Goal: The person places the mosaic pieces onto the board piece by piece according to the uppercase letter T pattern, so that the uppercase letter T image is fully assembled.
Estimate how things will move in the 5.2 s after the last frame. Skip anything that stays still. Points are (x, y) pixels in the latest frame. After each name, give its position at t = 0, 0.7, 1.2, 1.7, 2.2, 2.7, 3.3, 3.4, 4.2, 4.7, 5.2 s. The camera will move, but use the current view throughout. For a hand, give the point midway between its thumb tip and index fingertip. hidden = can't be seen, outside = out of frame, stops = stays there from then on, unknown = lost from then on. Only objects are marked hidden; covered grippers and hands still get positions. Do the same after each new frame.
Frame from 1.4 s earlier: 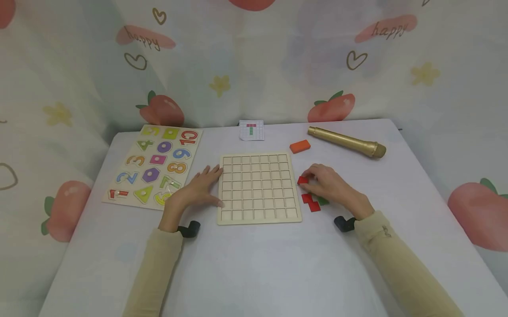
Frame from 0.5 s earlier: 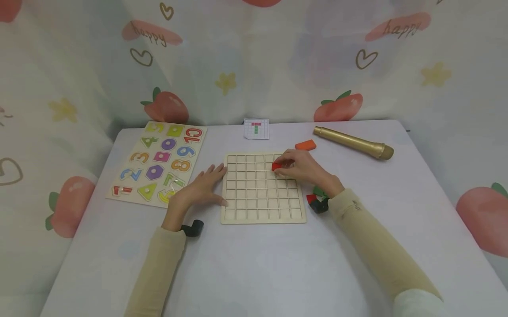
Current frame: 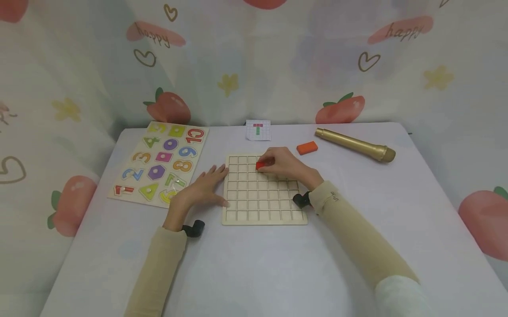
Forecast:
red square mosaic tile: (313, 200) (313, 200) (313, 200) (313, 200) (313, 200) (313, 199) (310, 196) (310, 195) (303, 184) (286, 173) (270, 168)
right hand: (268, 168) (259, 168) (262, 167) (285, 170) (311, 186) (319, 200) (317, 196) (318, 196) (312, 186) (295, 176) (279, 168)

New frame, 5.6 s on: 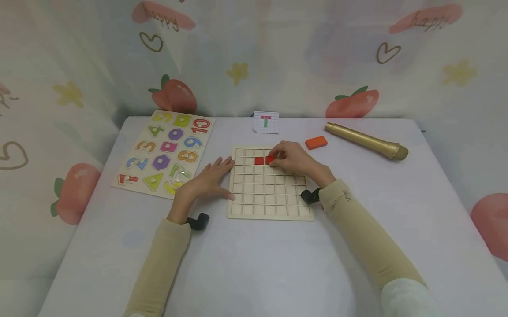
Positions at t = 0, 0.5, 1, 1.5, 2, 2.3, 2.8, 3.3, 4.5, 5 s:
red square mosaic tile: (329, 207) (329, 207) (329, 207) (329, 207) (329, 207) (329, 205) (329, 204) (329, 212) (315, 190) (294, 172)
right hand: (279, 161) (278, 161) (285, 162) (304, 172) (327, 194) (335, 203) (337, 206) (334, 203) (323, 193) (302, 174)

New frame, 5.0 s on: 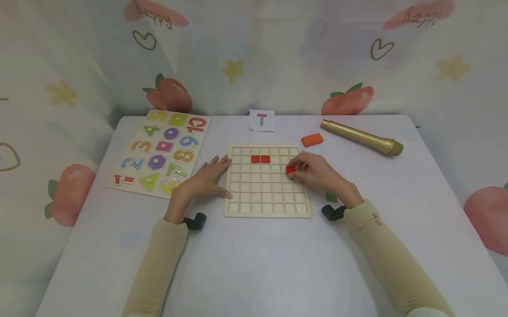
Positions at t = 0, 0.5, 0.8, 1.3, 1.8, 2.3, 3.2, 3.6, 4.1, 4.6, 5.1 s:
red square mosaic tile: (291, 170) (278, 158) stops
green square mosaic tile: hidden hidden hidden hidden hidden hidden (325, 184) (325, 184) (321, 181) (313, 178) (294, 171)
right hand: (298, 172) (285, 160) (283, 159) (283, 160) (283, 159) (301, 164) (335, 185) (334, 185) (330, 182) (323, 179) (303, 172)

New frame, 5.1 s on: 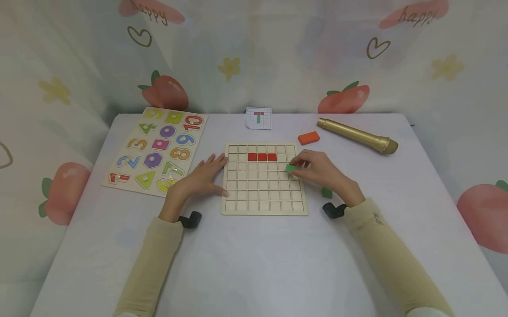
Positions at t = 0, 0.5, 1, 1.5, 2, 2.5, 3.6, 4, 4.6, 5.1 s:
green square mosaic tile: (291, 169) (272, 165) (263, 164) stops
green square mosaic tile: hidden hidden hidden hidden hidden hidden (327, 183) (326, 181) (309, 174) (290, 170)
right hand: (299, 170) (280, 167) (271, 166) (271, 167) (285, 167) (306, 174) (336, 183) (335, 182) (319, 174) (298, 172)

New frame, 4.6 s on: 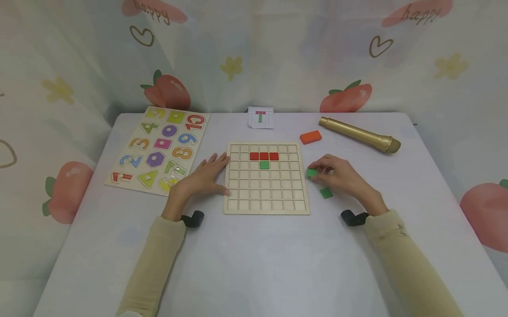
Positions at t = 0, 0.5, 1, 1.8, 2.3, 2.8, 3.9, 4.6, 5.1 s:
green square mosaic tile: (311, 173) (292, 170) (276, 169) (265, 173) stops
green square mosaic tile: (326, 193) (326, 193) hidden hidden hidden hidden (326, 192) (322, 190) (309, 183)
right hand: (320, 174) (300, 171) (284, 171) (273, 173) (281, 175) (304, 180) (333, 193) (330, 190) (318, 184)

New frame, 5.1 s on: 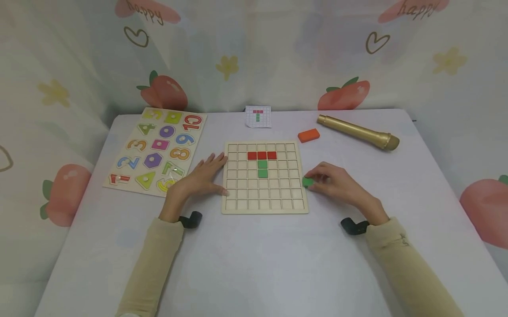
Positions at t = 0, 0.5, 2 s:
green square mosaic tile: (307, 182) (290, 178) hidden
right hand: (316, 183) (299, 179) unknown

